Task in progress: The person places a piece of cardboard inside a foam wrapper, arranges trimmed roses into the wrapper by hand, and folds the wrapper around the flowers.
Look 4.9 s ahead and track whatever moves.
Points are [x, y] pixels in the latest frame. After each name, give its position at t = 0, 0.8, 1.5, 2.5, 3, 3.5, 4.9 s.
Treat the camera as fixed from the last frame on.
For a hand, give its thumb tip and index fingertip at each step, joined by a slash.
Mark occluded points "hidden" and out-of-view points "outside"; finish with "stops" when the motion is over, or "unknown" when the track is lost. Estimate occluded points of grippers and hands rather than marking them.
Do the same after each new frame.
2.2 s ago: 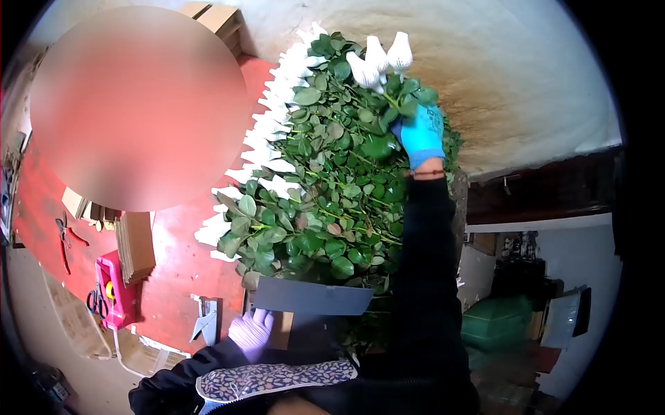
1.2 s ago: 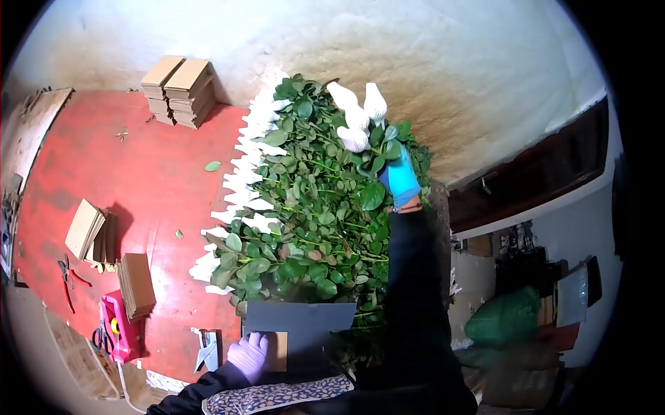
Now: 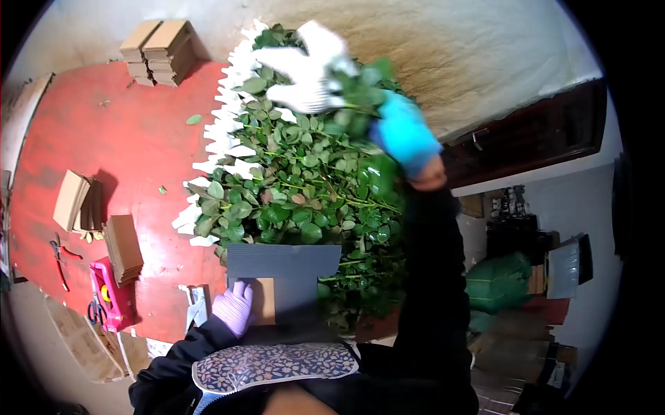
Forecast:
bunch of long-stemmed roses: [362, 95] [542, 203] [538, 237] [343, 159] [373, 159] [327, 309] [334, 305]
left hand: [253, 316]/[247, 288] [253, 319]/[246, 283] [248, 313]/[249, 284] [247, 308]/[247, 297] [247, 302]/[248, 294] [242, 299]/[248, 294] [250, 310]/[261, 288]
right hand: [363, 123]/[364, 100] [577, 214]/[579, 200] [576, 244]/[585, 231] [340, 167]/[348, 161] [370, 170]/[379, 168] [343, 315]/[339, 305] [342, 316]/[333, 307]

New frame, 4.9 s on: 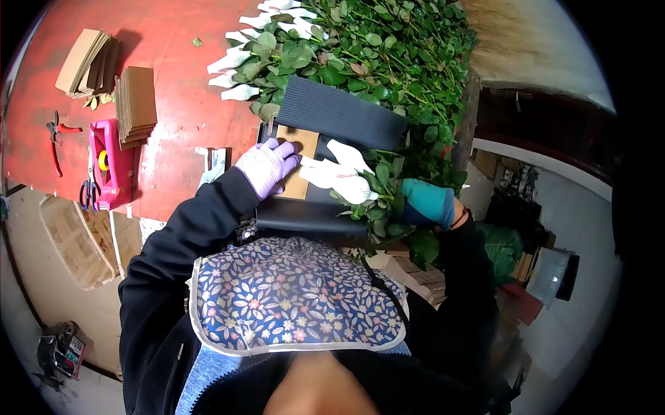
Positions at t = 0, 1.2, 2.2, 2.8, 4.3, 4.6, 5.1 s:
bunch of long-stemmed roses: [384, 195] [338, 187] [332, 184] [478, 180] [330, 171] [321, 177] [330, 177]
left hand: [278, 186]/[299, 159] [270, 190]/[285, 154] [280, 184]/[279, 166] [282, 198]/[290, 181] [276, 194]/[284, 169] [279, 193]/[290, 153] [276, 194]/[286, 150]
right hand: [392, 210]/[381, 198] [344, 193]/[348, 180] [344, 191]/[348, 173] [494, 179]/[488, 166] [340, 166]/[343, 151] [338, 170]/[336, 163] [356, 169]/[352, 150]

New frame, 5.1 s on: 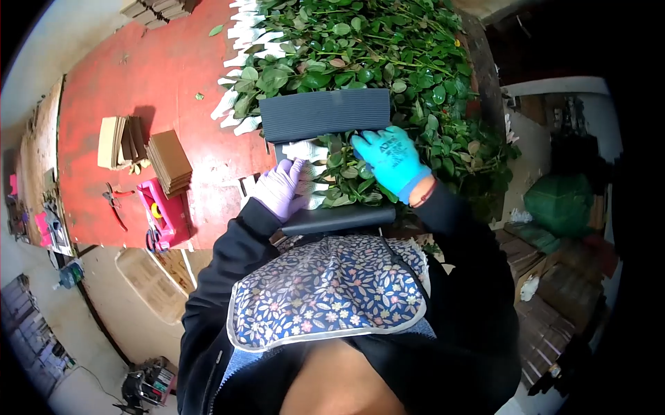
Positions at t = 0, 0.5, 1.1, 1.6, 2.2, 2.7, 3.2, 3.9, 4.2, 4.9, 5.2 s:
bunch of long-stemmed roses: [345, 171] [341, 175] [340, 181] [340, 184] [342, 180] [346, 183] [338, 180] [330, 181] stops
white mesh bud sleeve: [303, 150] [305, 147] [304, 157] [309, 167] [303, 159] [281, 166] [291, 214] hidden hidden hidden hidden
white mesh bud sleeve: hidden hidden [311, 175] [311, 175] [311, 175] [311, 175] [311, 177] [300, 181] [262, 217] hidden hidden
left hand: [303, 201]/[299, 159] [301, 200]/[309, 165] [285, 173]/[279, 162] [297, 178]/[299, 175] [277, 177]/[281, 156] [253, 168]/[260, 165] [297, 177]/[295, 173] [293, 201]/[293, 191] [264, 185]/[265, 187] [305, 198]/[308, 190] [283, 197]/[287, 184]
right hand: [369, 156]/[357, 140] [344, 151]/[339, 142] [345, 160]/[334, 149] [343, 162]/[339, 155] [350, 161]/[342, 150] [349, 162]/[341, 148] [341, 182]/[336, 169] [346, 194]/[345, 186] [355, 188]/[347, 185] [350, 189]/[348, 184] [345, 184]/[340, 177]

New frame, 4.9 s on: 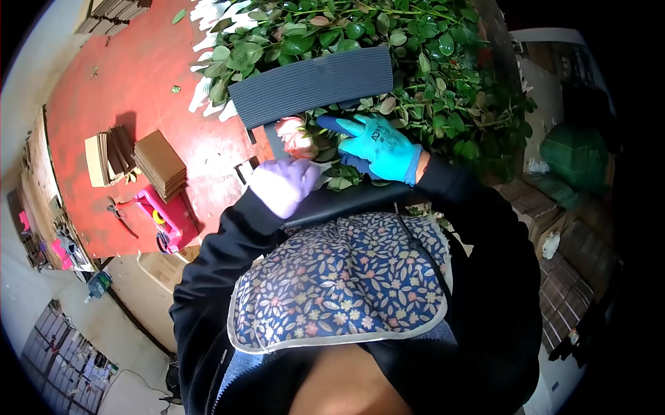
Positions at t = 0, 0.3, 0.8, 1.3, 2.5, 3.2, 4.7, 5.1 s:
bunch of long-stemmed roses: [332, 153] [331, 153] [332, 153] [324, 144] [329, 143] [328, 139] stops
white mesh bud sleeve: [308, 167] [307, 168] [280, 178] hidden hidden hidden hidden hidden
white mesh bud sleeve: [312, 182] [312, 182] [312, 182] [312, 182] [241, 199] hidden hidden hidden
left hand: [305, 178]/[307, 169] [283, 178]/[285, 164] [257, 195]/[250, 192] [269, 206]/[262, 198] [243, 221]/[241, 216] [285, 177]/[281, 153] [282, 171]/[283, 146] [293, 191]/[310, 182]
right hand: [354, 159]/[351, 155] [348, 155]/[341, 148] [348, 158]/[344, 153] [347, 185]/[330, 169] [334, 178]/[344, 166] [333, 180]/[332, 150] [338, 170]/[320, 165] [338, 177]/[326, 172]

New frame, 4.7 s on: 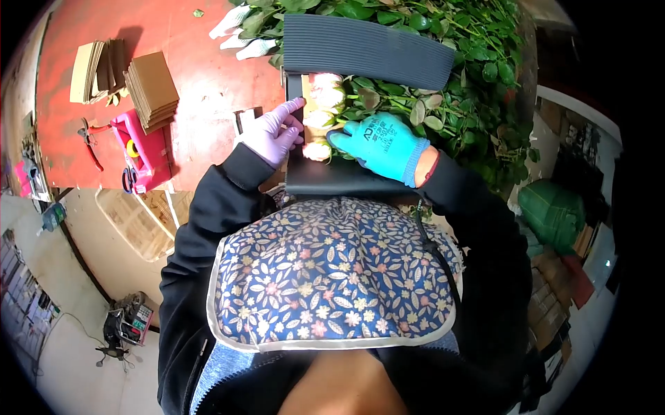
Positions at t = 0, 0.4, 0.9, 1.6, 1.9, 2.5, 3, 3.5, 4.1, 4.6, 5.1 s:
bunch of long-stemmed roses: [359, 116] [363, 111] [355, 113] [355, 117] [355, 117] [351, 121] [353, 122] [358, 120] [360, 131] [360, 140] [356, 132]
left hand: [294, 131]/[303, 104] [305, 156]/[326, 152] [314, 158]/[328, 133] [325, 146]/[319, 143] [324, 145]/[321, 141] [313, 146]/[324, 130] [313, 146]/[321, 128] [309, 147]/[323, 132] [313, 144]/[331, 133] [318, 138]/[332, 126] [318, 125]/[321, 104]
right hand: [358, 148]/[341, 137] [358, 156]/[347, 147] [355, 147]/[344, 131] [356, 123]/[347, 105] [352, 120]/[335, 104] [346, 125]/[329, 107] [348, 103]/[346, 82] [355, 157]/[344, 140] [355, 102]/[340, 83] [354, 106]/[338, 89] [361, 149]/[359, 134]

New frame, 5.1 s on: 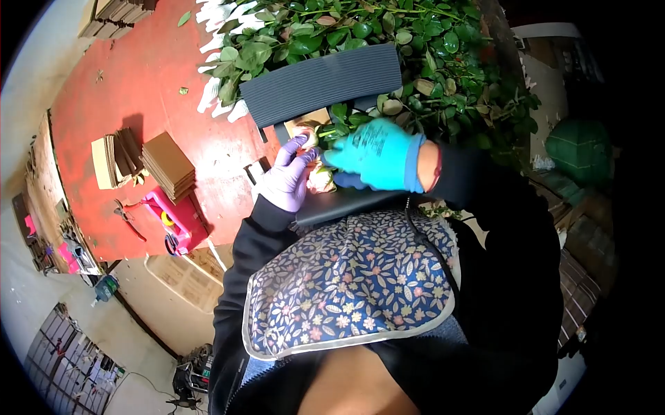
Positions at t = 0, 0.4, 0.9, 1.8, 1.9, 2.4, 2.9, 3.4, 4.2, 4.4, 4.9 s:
bunch of long-stemmed roses: [341, 156] [339, 154] [341, 154] [337, 147] [335, 144] [343, 136] [334, 124] [320, 118] hidden hidden hidden
dark gray ribbed foam wrapper: [335, 138] [335, 138] [335, 138] [335, 138] [335, 138] [335, 138] [316, 139] [297, 139] [319, 137] [323, 137] [314, 147]
left hand: [309, 160]/[305, 141] [309, 156]/[306, 143] [299, 159]/[311, 143] [289, 157]/[295, 129] [276, 165]/[279, 139] [314, 165]/[306, 131] [302, 152]/[291, 121] [291, 152]/[282, 121] [318, 173]/[322, 154] [317, 175]/[320, 158] [170, 170]/[144, 173]
right hand: [345, 170]/[340, 157] [340, 123]/[321, 112] [325, 122]/[314, 110] [316, 130]/[309, 111] [317, 129]/[312, 110] [328, 119]/[320, 102] [389, 162]/[366, 125] [378, 161]/[359, 135] [351, 138]/[343, 121] [313, 149]/[296, 127] [308, 150]/[288, 131]

